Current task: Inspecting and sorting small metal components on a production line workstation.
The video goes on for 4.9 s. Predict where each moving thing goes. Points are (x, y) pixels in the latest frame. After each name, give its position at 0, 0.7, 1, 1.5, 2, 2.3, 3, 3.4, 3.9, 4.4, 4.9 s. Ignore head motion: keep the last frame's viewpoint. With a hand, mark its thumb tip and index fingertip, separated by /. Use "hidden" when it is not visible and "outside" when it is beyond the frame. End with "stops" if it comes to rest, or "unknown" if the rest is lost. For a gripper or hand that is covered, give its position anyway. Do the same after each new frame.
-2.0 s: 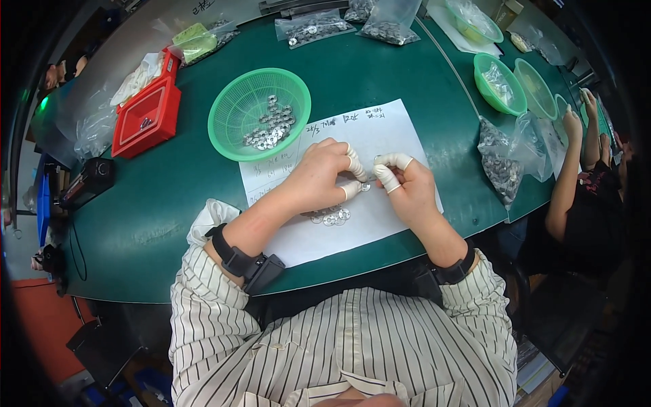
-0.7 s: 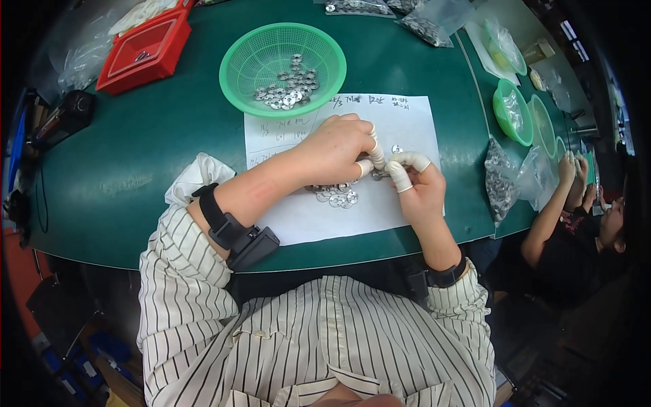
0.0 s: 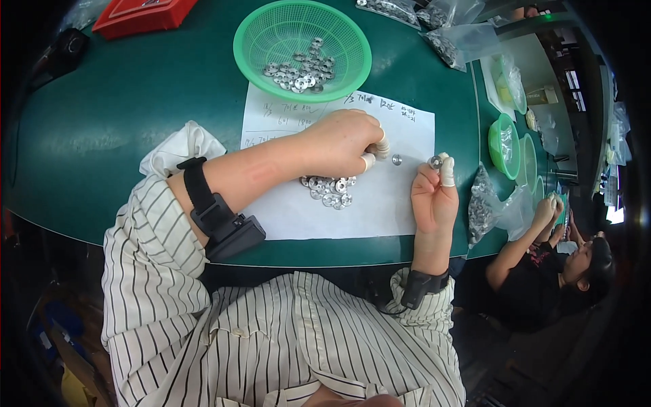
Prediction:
small silver metal disc: (435, 162) (404, 172) (375, 173) (373, 172) (374, 173) (374, 171) (370, 171) (392, 163) (375, 162) (371, 163) (389, 169)
left hand: (366, 158)/(376, 155) (366, 156)/(375, 157) (364, 165)/(370, 159) (363, 172)/(365, 163) (365, 170)/(365, 161) (365, 169)/(365, 161) (362, 169)/(367, 158) (364, 164)/(368, 154) (365, 158)/(370, 153) (359, 156)/(367, 150) (360, 166)/(365, 155)
right hand: (451, 161)/(442, 157) (423, 166)/(417, 163) (379, 175)/(384, 173) (376, 173)/(381, 172) (372, 177)/(377, 172) (372, 176)/(376, 173) (369, 175)/(374, 173) (388, 165)/(390, 163) (373, 169)/(376, 165) (368, 168)/(373, 164) (393, 162)/(393, 160)

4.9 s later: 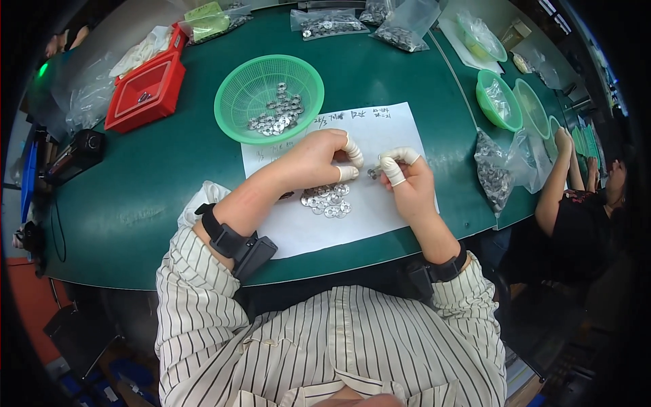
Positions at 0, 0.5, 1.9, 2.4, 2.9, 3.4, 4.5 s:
small silver metal disc: (378, 169) (405, 154) (375, 161) (384, 155) stops
small silver metal disc: hidden hidden hidden (359, 183) (366, 174) (362, 175) (371, 171)
right hand: (383, 161)/(383, 160) (417, 142)/(407, 143) (380, 161)/(379, 158) (373, 170)/(374, 165) (370, 174)/(372, 168) (368, 175)/(369, 171) (377, 171)/(377, 166)

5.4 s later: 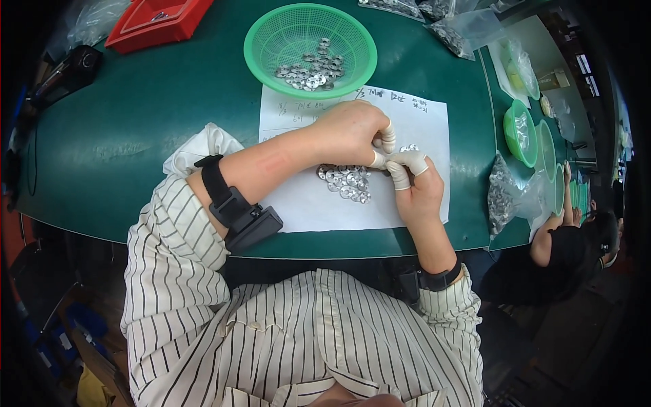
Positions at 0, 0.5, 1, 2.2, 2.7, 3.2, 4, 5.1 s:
small silver metal disc: (388, 161) (405, 152) (390, 165) (399, 151) hidden hidden hidden hidden
right hand: (389, 161)/(393, 160) (404, 162)/(406, 157) (394, 166)/(397, 163) (406, 151)/(405, 147) (402, 150)/(403, 147) (398, 156)/(399, 153) (388, 164)/(392, 161) (396, 157)/(398, 155)

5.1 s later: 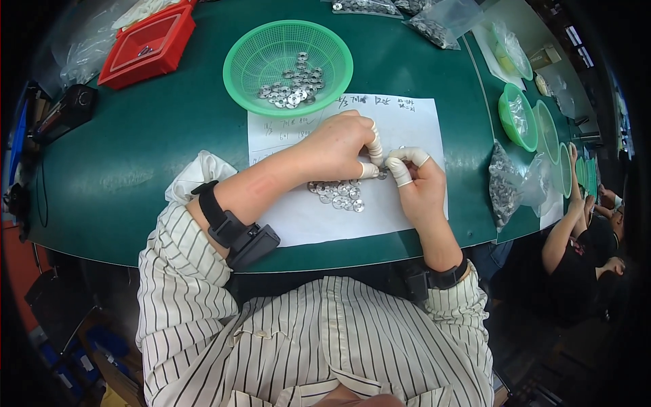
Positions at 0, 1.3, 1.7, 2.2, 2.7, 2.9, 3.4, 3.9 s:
small silver metal disc: (384, 167) (385, 166) (380, 167) (376, 162) (380, 162) (395, 153) (400, 153) (389, 154)
left hand: (373, 174)/(371, 162) (377, 167)/(375, 155) (377, 164)/(376, 154) (372, 160)/(373, 152) (374, 162)/(375, 152) (376, 163)/(374, 153) (374, 154)/(369, 144) (365, 172)/(366, 155)
right hand: (389, 161)/(391, 158) (389, 167)/(392, 163) (382, 169)/(385, 166) (377, 168)/(381, 164) (381, 166)/(384, 163) (402, 157)/(403, 153) (405, 149)/(406, 145) (396, 151)/(397, 147)

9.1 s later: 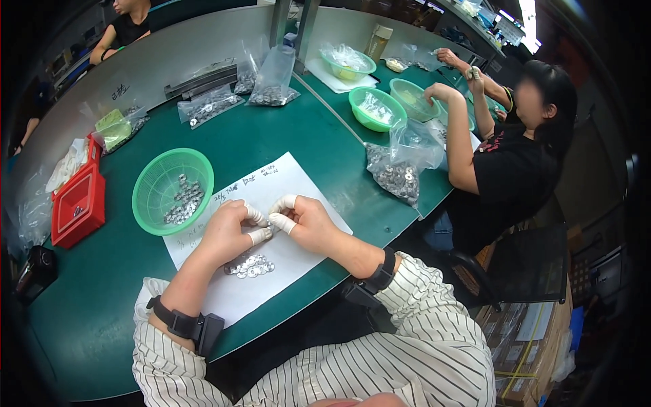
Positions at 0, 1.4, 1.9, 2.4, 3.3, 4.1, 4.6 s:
right hand: (273, 218)/(273, 215) (273, 228)/(274, 224) (281, 214)/(283, 212) (278, 219)/(279, 217) (277, 221)/(279, 219) (270, 231)/(271, 228) (272, 228)/(273, 225)

